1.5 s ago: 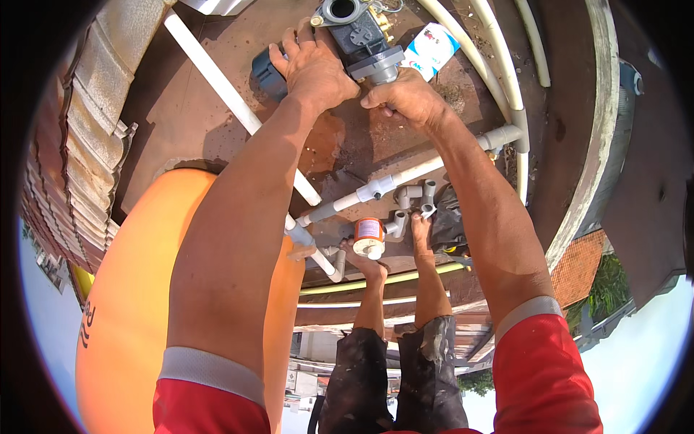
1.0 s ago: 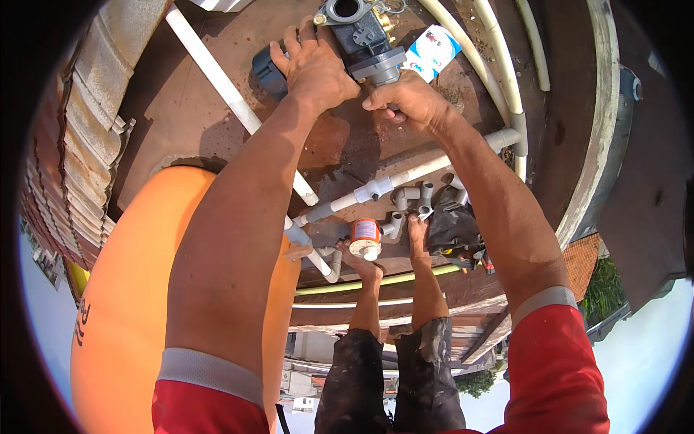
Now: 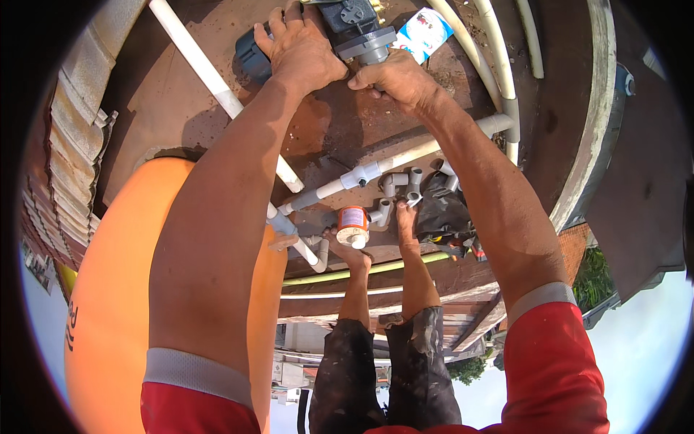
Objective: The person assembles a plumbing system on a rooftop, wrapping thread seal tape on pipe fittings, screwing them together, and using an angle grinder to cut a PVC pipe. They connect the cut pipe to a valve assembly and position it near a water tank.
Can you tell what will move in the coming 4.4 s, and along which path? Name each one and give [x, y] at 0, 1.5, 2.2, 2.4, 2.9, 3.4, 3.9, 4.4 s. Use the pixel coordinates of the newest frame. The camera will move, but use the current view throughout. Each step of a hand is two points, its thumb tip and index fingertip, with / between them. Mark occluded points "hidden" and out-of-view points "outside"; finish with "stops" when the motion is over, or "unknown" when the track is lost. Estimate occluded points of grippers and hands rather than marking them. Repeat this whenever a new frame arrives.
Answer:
grey threaded PVC adapter: hidden hidden hidden hidden [440, 218] [458, 220] [378, 240] [409, 191]
white thread seal tape spool: [413, 200] [413, 200] [413, 200] [413, 200] [413, 200] [413, 200] [414, 200] [431, 215]
grey PVC adapter fitting: [373, 56] [373, 77] stops
black plastic bag: [444, 212] [444, 212] [444, 212] [449, 211] [450, 208] [460, 218] [445, 230] [445, 230]
left hand: [335, 74]/[307, 17] [366, 164]/[362, 150] [372, 257]/[375, 255] [371, 263]/[373, 260] [427, 214]/[439, 192] [445, 219]/[456, 202] [394, 249]/[387, 235] [425, 207]/[417, 191]
right hand: [353, 82]/[356, 80] [426, 249]/[426, 254] [415, 192]/[424, 187] [429, 227]/[434, 220] [458, 222]/[463, 212] [453, 223]/[465, 225] [406, 206]/[413, 201] [430, 218]/[433, 205]

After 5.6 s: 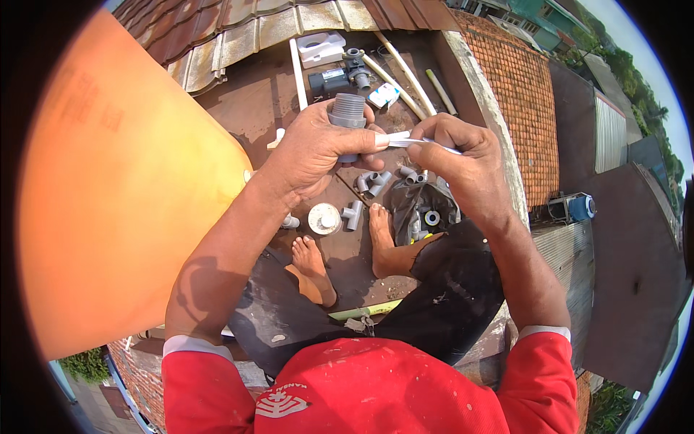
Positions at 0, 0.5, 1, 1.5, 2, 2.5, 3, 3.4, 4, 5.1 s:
grey threaded PVC adapter: [347, 122] [373, 190] [358, 192] [345, 194] [367, 206] [359, 183] [346, 168] [359, 182] [372, 198] [381, 214]
white thread seal tape spool: [432, 145] [421, 168] [433, 161] [404, 193] [402, 189] [400, 185] [398, 180] [384, 182] [395, 161] [390, 169]
left hand: [378, 136]/[373, 118] [363, 189]/[383, 144] [364, 203]/[379, 163] [371, 202]/[363, 203] [364, 207]/[371, 175] [365, 194]/[364, 162] [353, 176]/[352, 150] [372, 199]/[363, 164] [383, 220]/[375, 180] [365, 221]/[372, 196]
right hand: [414, 151]/[436, 165] [397, 171]/[418, 185] [406, 162]/[424, 180] [388, 198]/[398, 200] [387, 177]/[385, 178] [386, 183]/[378, 174] [380, 198]/[398, 189] [389, 196]/[378, 186] [407, 180]/[393, 175] [384, 169]/[379, 185]

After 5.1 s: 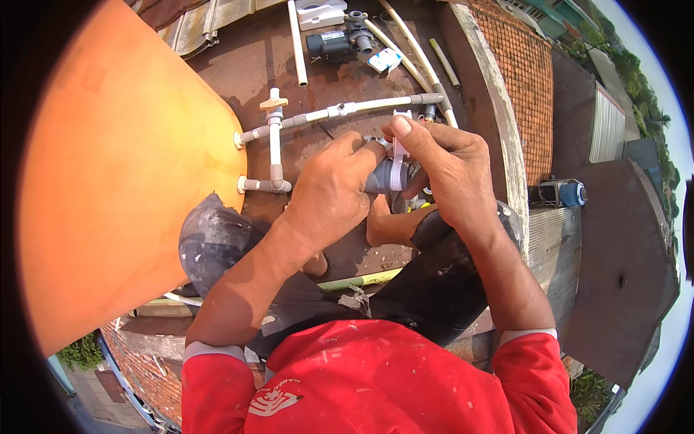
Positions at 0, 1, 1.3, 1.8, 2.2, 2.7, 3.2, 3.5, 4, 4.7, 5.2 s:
white thread seal tape spool: [402, 125] [387, 190] [410, 166] [391, 213] [390, 149] [411, 140] [404, 198] [400, 137] [415, 129] [416, 134] [382, 221]
left hand: [368, 183]/[378, 155] [361, 173]/[359, 162] [365, 171]/[365, 163] [360, 170]/[357, 161] [363, 171]/[361, 161] [369, 172]/[366, 165] [368, 174]/[364, 165] [369, 176]/[366, 164] [367, 173]/[366, 166] [372, 178]/[369, 167] [365, 171]/[358, 159]
right hand: [397, 124]/[388, 143] [405, 181]/[381, 171] [414, 173]/[395, 161] [384, 236]/[376, 214] [406, 167]/[381, 167] [424, 135]/[395, 136] [397, 216]/[387, 201] [416, 138]/[388, 149] [422, 139]/[400, 118] [424, 138]/[398, 129] [376, 248]/[371, 227]

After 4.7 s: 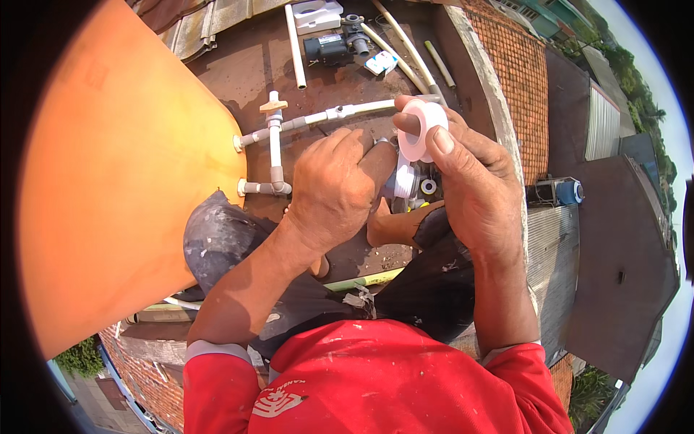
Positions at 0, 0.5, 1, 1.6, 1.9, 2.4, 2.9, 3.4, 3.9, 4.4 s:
grey threaded PVC adapter: [400, 181] [388, 167] [393, 172] [401, 178] [393, 156] [376, 174] [354, 167] [359, 161] [371, 174] [362, 166]
white thread seal tape spool: [422, 130] [388, 217] [405, 139] [419, 130] [389, 199] [389, 132] [359, 210] [364, 138] [384, 137] [369, 217]
left hand: [377, 175]/[375, 164] [370, 169]/[364, 157] [373, 172]/[373, 159] [375, 168]/[378, 160] [366, 157]/[366, 149] [351, 170]/[357, 160] [334, 166]/[331, 163] [343, 165]/[346, 147] [347, 170]/[352, 160] [341, 165]/[343, 159]
right hand: [430, 133]/[404, 126] [383, 244]/[377, 223] [422, 141]/[391, 146] [436, 120]/[402, 125] [389, 220]/[379, 204] [398, 123]/[376, 119] [355, 230]/[349, 217] [388, 147]/[358, 148] [398, 136]/[374, 128] [366, 239]/[357, 222]

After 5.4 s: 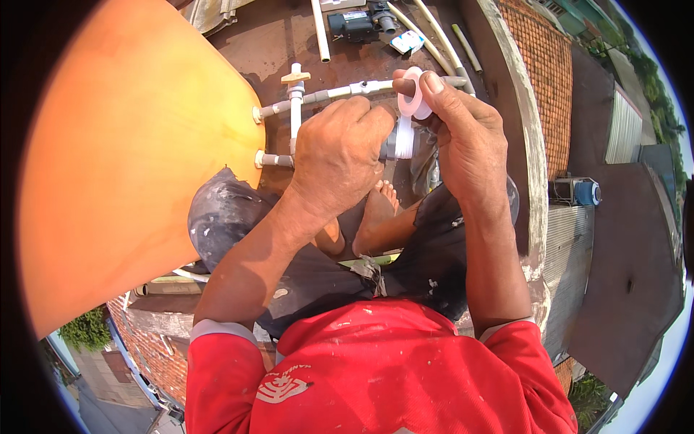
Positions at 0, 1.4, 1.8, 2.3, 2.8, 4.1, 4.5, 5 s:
grey threaded PVC adapter: [398, 142] [384, 136] [376, 140] [381, 155] [384, 160] [368, 142] [380, 145] [379, 149]
white thread seal tape spool: [414, 93] [399, 174] [397, 115] [395, 99] [399, 117] [378, 188] [387, 106] [404, 138]
left hand: [377, 140]/[380, 125] [360, 138]/[359, 131] [360, 133]/[363, 122] [367, 157]/[373, 139] [377, 160]/[385, 136] [355, 151]/[358, 131] [368, 150]/[371, 130] [366, 150]/[368, 138]
right hand: [420, 88]/[399, 88] [390, 195]/[382, 179] [398, 139]/[381, 128] [408, 81]/[379, 94] [407, 110]/[385, 125] [378, 209]/[370, 196] [396, 105]/[378, 110] [409, 142]/[392, 134]

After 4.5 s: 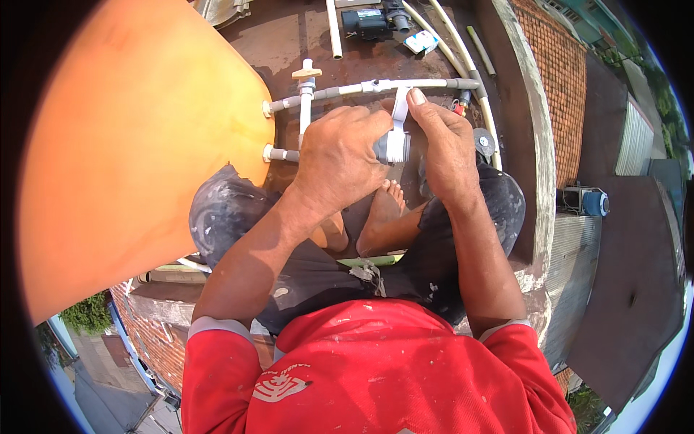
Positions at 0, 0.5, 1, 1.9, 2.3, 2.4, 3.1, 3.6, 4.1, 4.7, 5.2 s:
grey threaded PVC adapter: [391, 146] [390, 150] [383, 136] [387, 138] [394, 139] [387, 134] [391, 131] [404, 144] [380, 123] [396, 134] [393, 130]
white thread seal tape spool: [400, 107] [415, 142] [396, 180] [398, 181] [402, 100] [396, 113] [397, 106] [413, 96] [384, 183] [396, 86] [411, 152]
left hand: [379, 151]/[383, 131] [377, 151]/[380, 139] [377, 148]/[373, 131] [372, 142]/[369, 135] [373, 139]/[377, 131] [371, 143]/[375, 126] [375, 136]/[375, 124] [382, 143]/[387, 125] [364, 129]/[362, 121] [375, 133]/[378, 122] [374, 140]/[370, 125]
right hand: [409, 107]/[392, 111] [420, 146]/[404, 137] [397, 197]/[391, 191] [393, 200]/[389, 188] [414, 97]/[390, 104] [413, 126]/[390, 126] [409, 110]/[389, 122] [408, 108]/[397, 92] [382, 207]/[380, 192] [407, 71]/[386, 80] [406, 172]/[391, 151]

